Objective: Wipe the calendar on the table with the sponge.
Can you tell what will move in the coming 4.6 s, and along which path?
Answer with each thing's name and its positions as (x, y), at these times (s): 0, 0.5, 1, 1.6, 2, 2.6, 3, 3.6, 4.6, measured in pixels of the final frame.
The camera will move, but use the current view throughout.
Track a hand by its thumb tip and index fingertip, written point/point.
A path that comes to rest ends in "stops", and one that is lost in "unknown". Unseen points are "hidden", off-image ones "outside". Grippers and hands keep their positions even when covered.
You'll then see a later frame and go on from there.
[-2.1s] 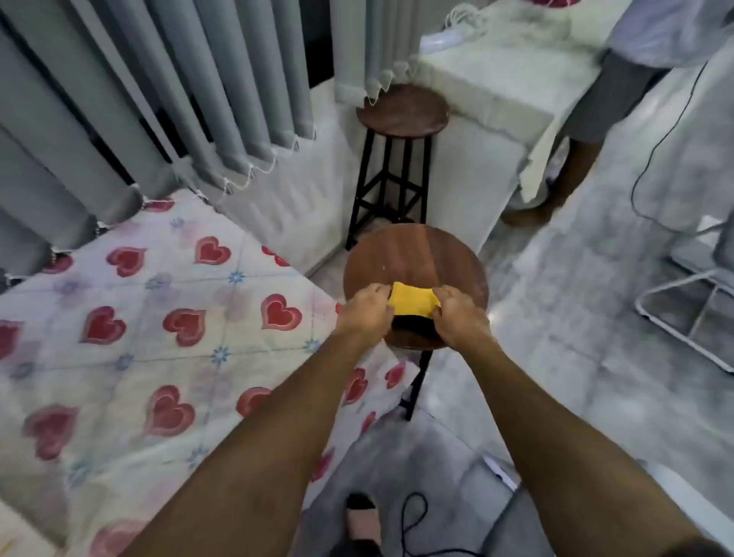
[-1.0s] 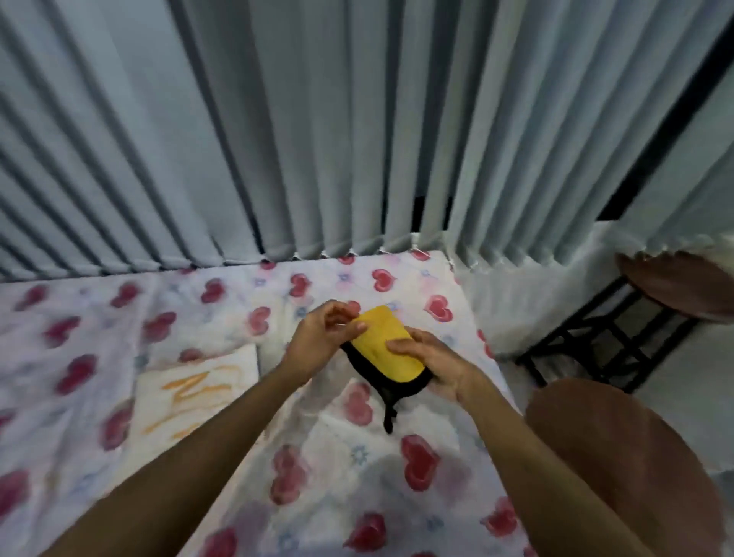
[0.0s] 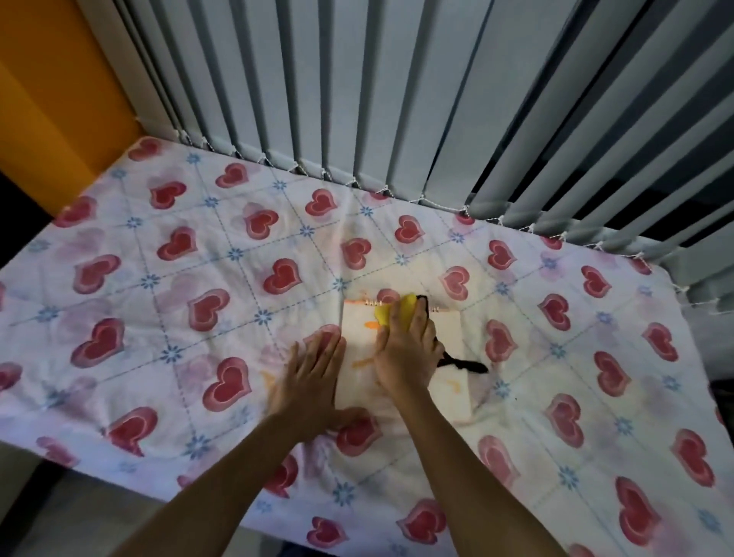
yellow sponge with black trim: (400, 315) (404, 317) (424, 320) (372, 315) (369, 332) (439, 337) (413, 315) (416, 384) (472, 408)
left hand: (369, 409)/(339, 336) (369, 408)/(339, 336) (368, 408)/(339, 335) (369, 407)/(336, 332) (371, 409)/(337, 331) (369, 411)/(346, 336) (369, 406)/(344, 338) (350, 413)/(343, 336) (428, 408)/(407, 364)
right hand: (385, 327)/(398, 300) (387, 328)/(400, 300) (405, 332)/(416, 305) (363, 336)/(354, 313) (360, 358)/(349, 336) (426, 351)/(426, 323) (400, 330)/(399, 302) (400, 441)/(399, 391) (472, 452)/(454, 410)

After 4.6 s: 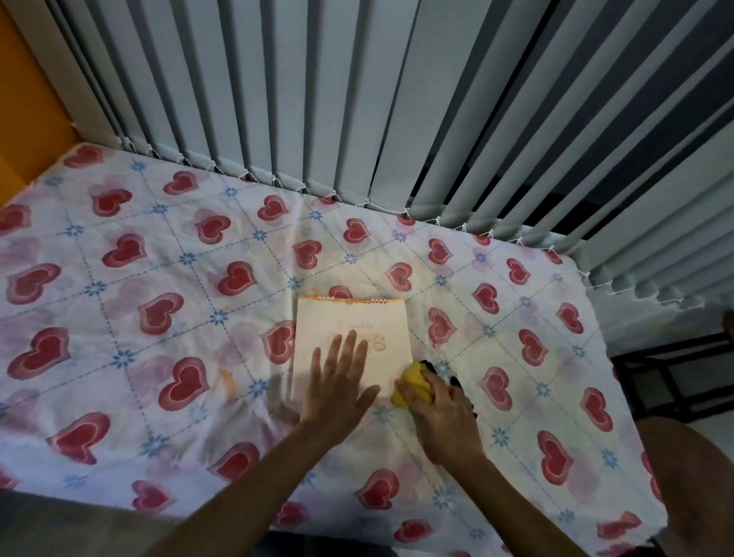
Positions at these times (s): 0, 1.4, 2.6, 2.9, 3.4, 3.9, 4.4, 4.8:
yellow sponge with black trim: (416, 385) (423, 360) (311, 310) (344, 300) (340, 330) (321, 373) (424, 386) (393, 367)
left hand: (376, 385)/(358, 350) (382, 381)/(362, 352) (308, 433)/(294, 398) (303, 387)/(299, 377) (301, 346)/(301, 313) (303, 344)/(299, 317) (303, 345)/(299, 315) (392, 344)/(386, 369)
right hand: (418, 423)/(401, 388) (420, 379)/(419, 351) (318, 334)/(298, 314) (350, 326)/(333, 303) (342, 362)/(332, 341) (330, 407)/(309, 390) (439, 425)/(414, 396) (389, 381)/(406, 337)

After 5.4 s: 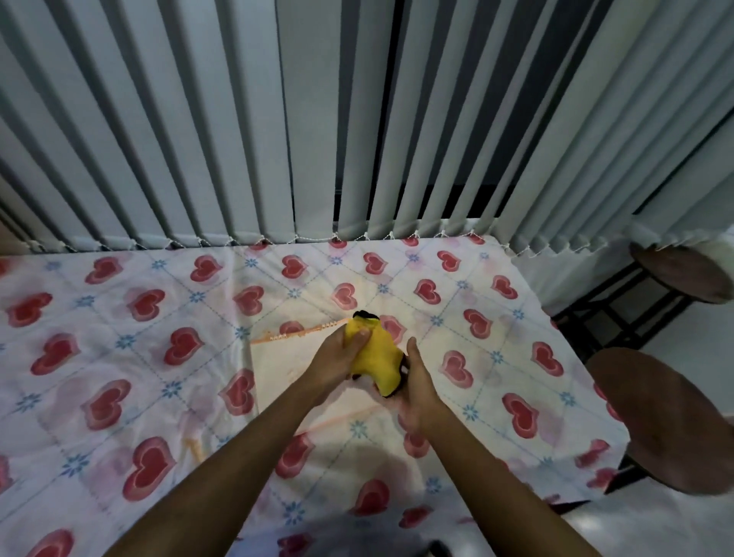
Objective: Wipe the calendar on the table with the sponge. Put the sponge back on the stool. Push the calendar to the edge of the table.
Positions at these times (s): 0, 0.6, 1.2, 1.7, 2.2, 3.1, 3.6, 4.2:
yellow sponge with black trim: (375, 353) (578, 359) (669, 427) (664, 421) (648, 415) stops
white spiral desk calendar: (310, 373) (310, 373) (310, 373) (310, 373) (310, 373) (314, 374) (326, 295) (331, 310)
left hand: (368, 326)/(371, 333) (571, 338)/(557, 344) (646, 414)/(655, 403) (649, 423)/(649, 395) (469, 322)/(455, 294) (266, 369)/(247, 376) (264, 271)/(270, 286) (272, 293)/(262, 292)
right hand: (405, 340)/(379, 353) (604, 355)/(591, 363) (698, 435)/(699, 430) (677, 430)/(686, 418) (508, 309)/(511, 287) (364, 349)/(369, 343) (385, 243)/(372, 262) (392, 268)/(380, 285)

